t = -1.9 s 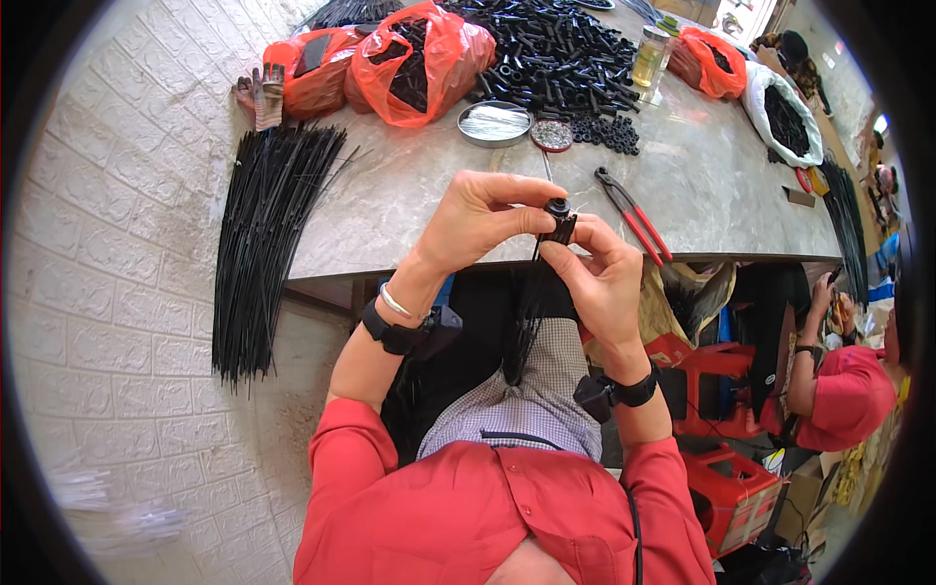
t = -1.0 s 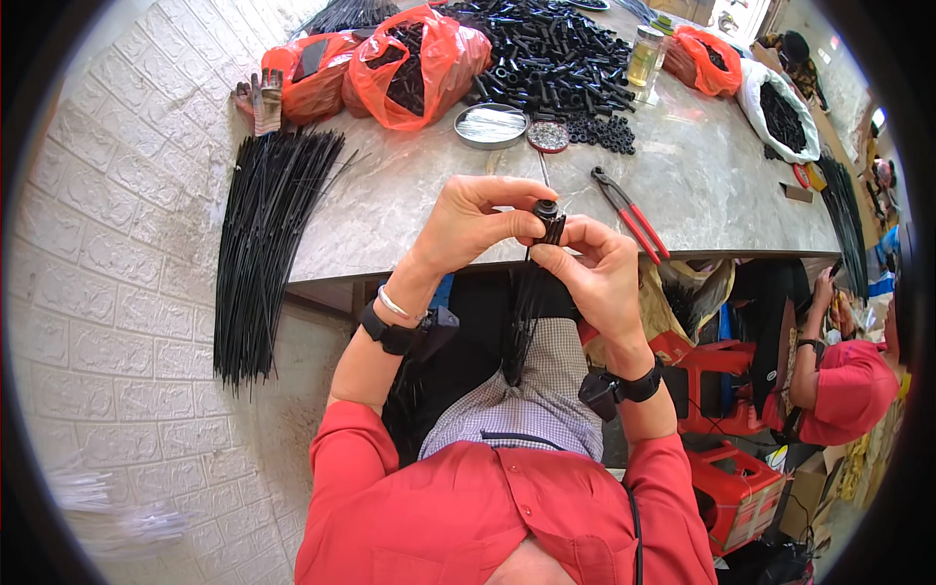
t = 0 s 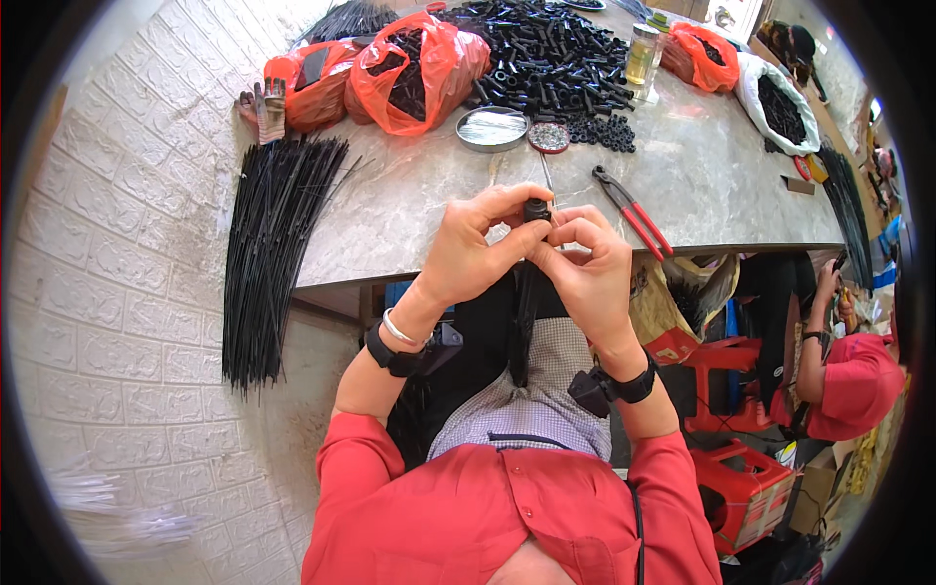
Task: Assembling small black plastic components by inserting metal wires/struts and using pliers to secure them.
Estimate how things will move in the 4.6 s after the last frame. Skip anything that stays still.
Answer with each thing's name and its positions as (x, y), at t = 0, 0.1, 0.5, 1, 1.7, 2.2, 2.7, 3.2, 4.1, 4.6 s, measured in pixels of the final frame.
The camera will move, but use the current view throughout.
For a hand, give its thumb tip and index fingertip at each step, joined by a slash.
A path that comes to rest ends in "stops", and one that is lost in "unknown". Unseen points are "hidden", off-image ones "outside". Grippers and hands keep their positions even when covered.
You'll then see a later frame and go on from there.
black umbrella rib bundle with plastic hub: (535, 222) (535, 223) (522, 226) (526, 231) (586, 263) (611, 310) (373, 219) (522, 220) (509, 244) (516, 247)
red-handled pliers: (630, 208) (630, 208) (630, 208) (630, 208) (630, 208) (630, 208) (631, 206) (650, 228) (603, 265) (593, 302)
left hand: (543, 233)/(544, 198) (542, 235)/(546, 199) (529, 235)/(537, 202) (538, 246)/(534, 185) (583, 270)/(597, 228) (611, 331)/(639, 304) (231, 245)/(391, 110) (508, 176)/(546, 199) (490, 207)/(543, 222) (505, 210)/(552, 241)
right hand: (529, 242)/(542, 239) (528, 245)/(543, 241) (522, 259)/(537, 247) (552, 254)/(564, 204) (605, 295)/(618, 274) (640, 323)/(639, 340) (636, 217)/(656, 207) (647, 254)/(639, 244) (639, 292)/(622, 247) (616, 328)/(616, 284)

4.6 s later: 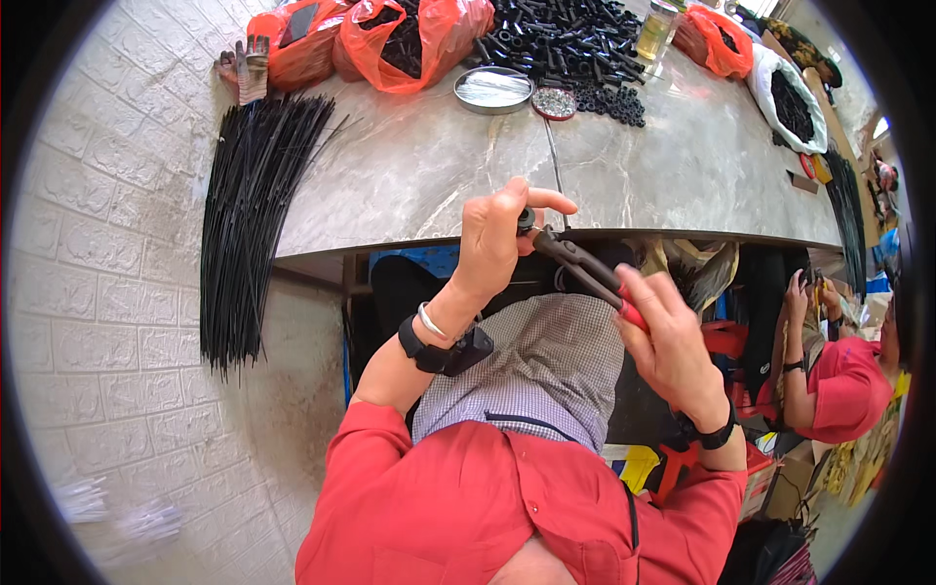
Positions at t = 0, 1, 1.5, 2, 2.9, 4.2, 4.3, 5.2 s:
right hand: (624, 315)/(628, 269) (602, 348)/(609, 298) (597, 347)/(608, 304) (630, 324)/(633, 286) (615, 351)/(603, 309) (622, 342)/(599, 317) (622, 342)/(599, 319) (617, 325)/(604, 316)

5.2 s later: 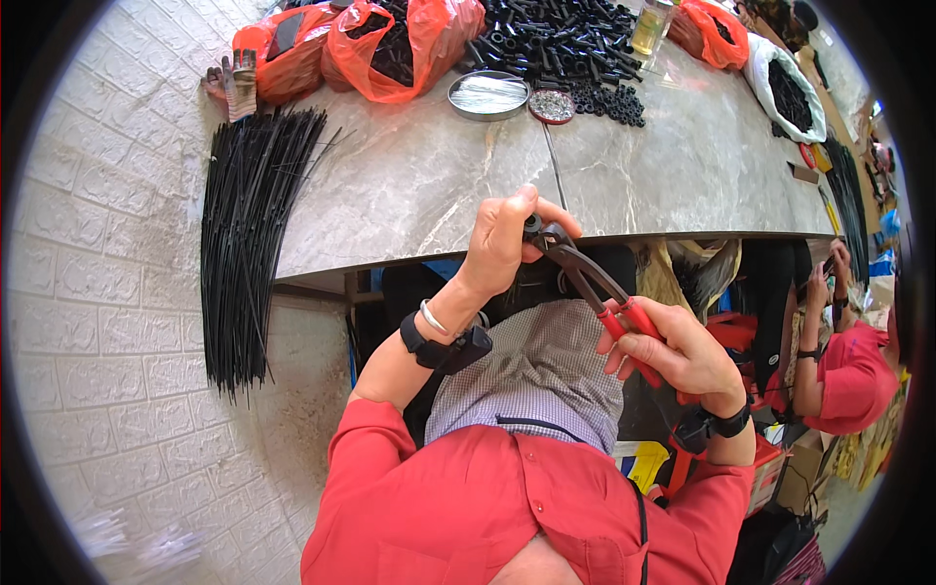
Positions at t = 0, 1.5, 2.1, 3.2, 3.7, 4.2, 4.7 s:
black umbrella rib bundle with plastic hub: (532, 230) (501, 193) (487, 235) (493, 226) (492, 228) (501, 231) (495, 238)
red-handled pliers: (604, 295) (646, 211) hidden hidden hidden hidden hidden
tiny metal washer: hidden hidden hidden hidden (543, 101) (561, 84) (578, 65)
left hand: (528, 184)/(570, 232) (494, 194)/(512, 179) (471, 238)/(506, 235) (481, 232)/(509, 230) (480, 232)/(511, 229) (489, 235)/(517, 232) (483, 243)/(512, 235)
right hand: (625, 340)/(611, 330) (650, 238)/(665, 211) (560, 123)/(558, 121) (555, 107)/(551, 105) (550, 102)/(548, 104) (560, 79)/(559, 81) (580, 66)/(579, 60)

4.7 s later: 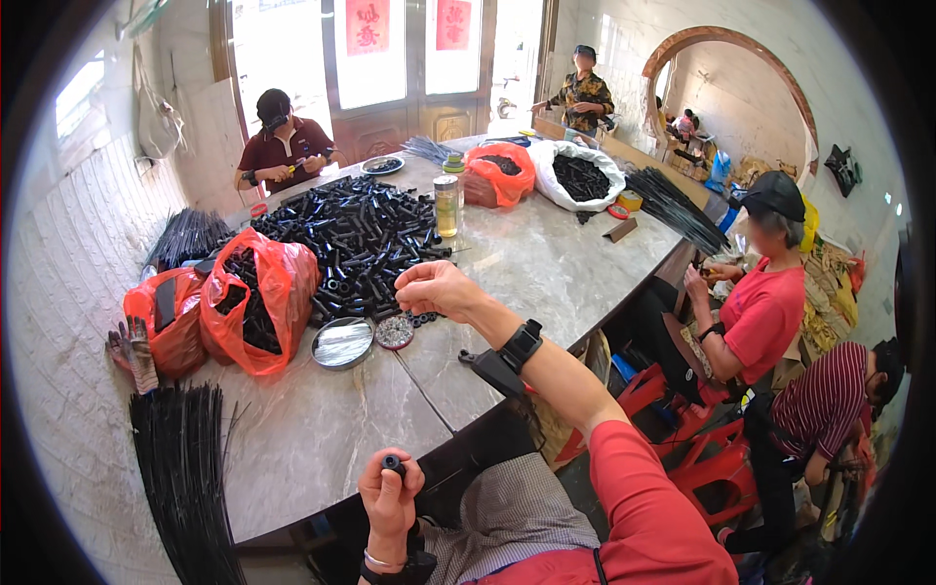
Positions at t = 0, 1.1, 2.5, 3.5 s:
black umbrella rib bundle with plastic hub: (393, 465) (393, 488) (418, 462) (427, 451)
tiny metal washer: (398, 294) (438, 428) (448, 437) (444, 450)
left hand: (386, 474)/(405, 457) (369, 489)/(401, 464) (392, 465)/(422, 430) (403, 449)/(431, 419)
right hand: (399, 295)/(397, 289) (447, 429)/(443, 415) (455, 435)/(446, 431) (452, 453)/(446, 436)

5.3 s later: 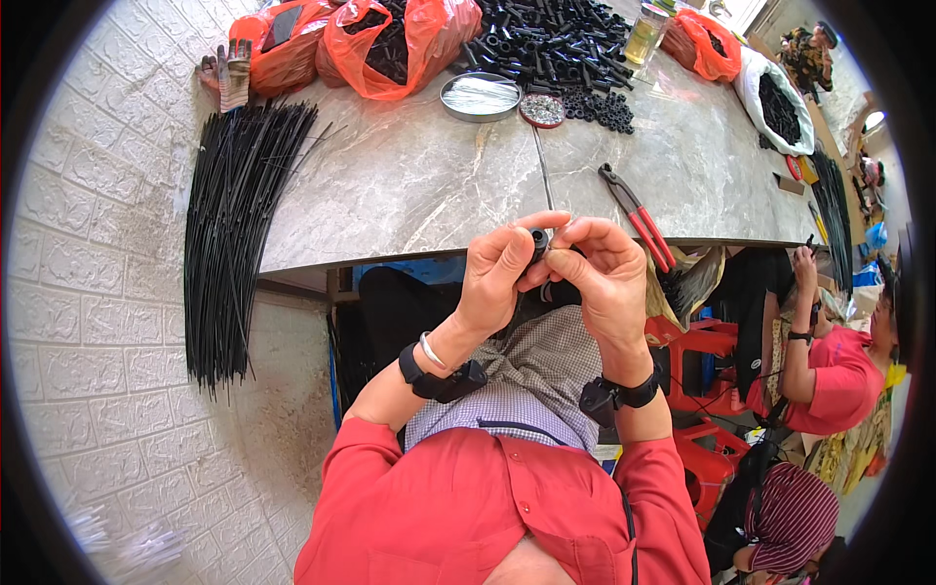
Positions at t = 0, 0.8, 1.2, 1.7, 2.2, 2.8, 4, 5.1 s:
black umbrella rib bundle with plastic hub: (537, 244) (541, 244) (535, 243) (522, 250) (521, 244) (517, 241) (483, 229) (508, 256)
red-handled pliers: (635, 214) (635, 214) (635, 214) (635, 214) (635, 214) (635, 214) (617, 260) (569, 314)
tiny metal washer: hidden (551, 248) (555, 246) (539, 247) (537, 239) (533, 238) hidden hidden
left hand: (517, 231)/(554, 245) (520, 235)/(560, 220) (521, 231)/(562, 219) (510, 238)/(552, 225) (502, 222)/(544, 218) (496, 219)/(541, 215) (472, 192)/(506, 223) (501, 212)/(537, 257)

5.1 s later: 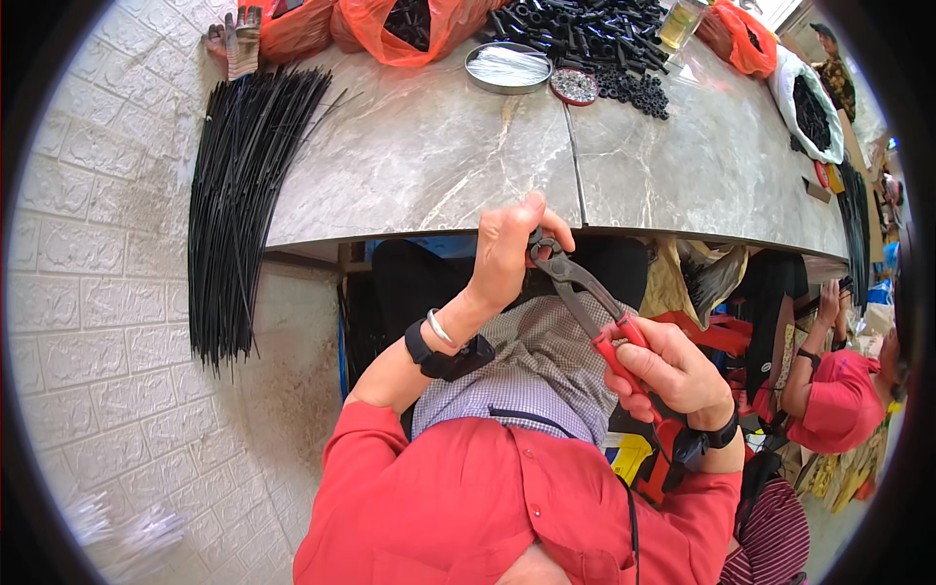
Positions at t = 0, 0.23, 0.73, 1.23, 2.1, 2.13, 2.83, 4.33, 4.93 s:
black umbrella rib bundle with plastic hub: (535, 241) (536, 238) (529, 234) (531, 240) (512, 245) (516, 246) (717, 297) hidden hidden
red-handled pliers: (597, 310) (599, 307) (601, 313) (597, 306) (686, 179) (685, 179) (676, 187) stops
left hand: (531, 193)/(565, 244) (532, 190)/(568, 242) (523, 191)/(568, 229) (521, 200)/(562, 239) (493, 189)/(551, 210) (495, 191)/(554, 214) (615, 342)/(611, 221) (403, 366)/(383, 358) outside
right hand: (624, 348)/(602, 349) (623, 348)/(601, 349) (633, 352)/(603, 338) (625, 352)/(614, 358) (673, 210)/(685, 193) (675, 208)/(687, 191) (703, 282)/(696, 284) (527, 305)/(523, 293) (527, 330)/(520, 312)

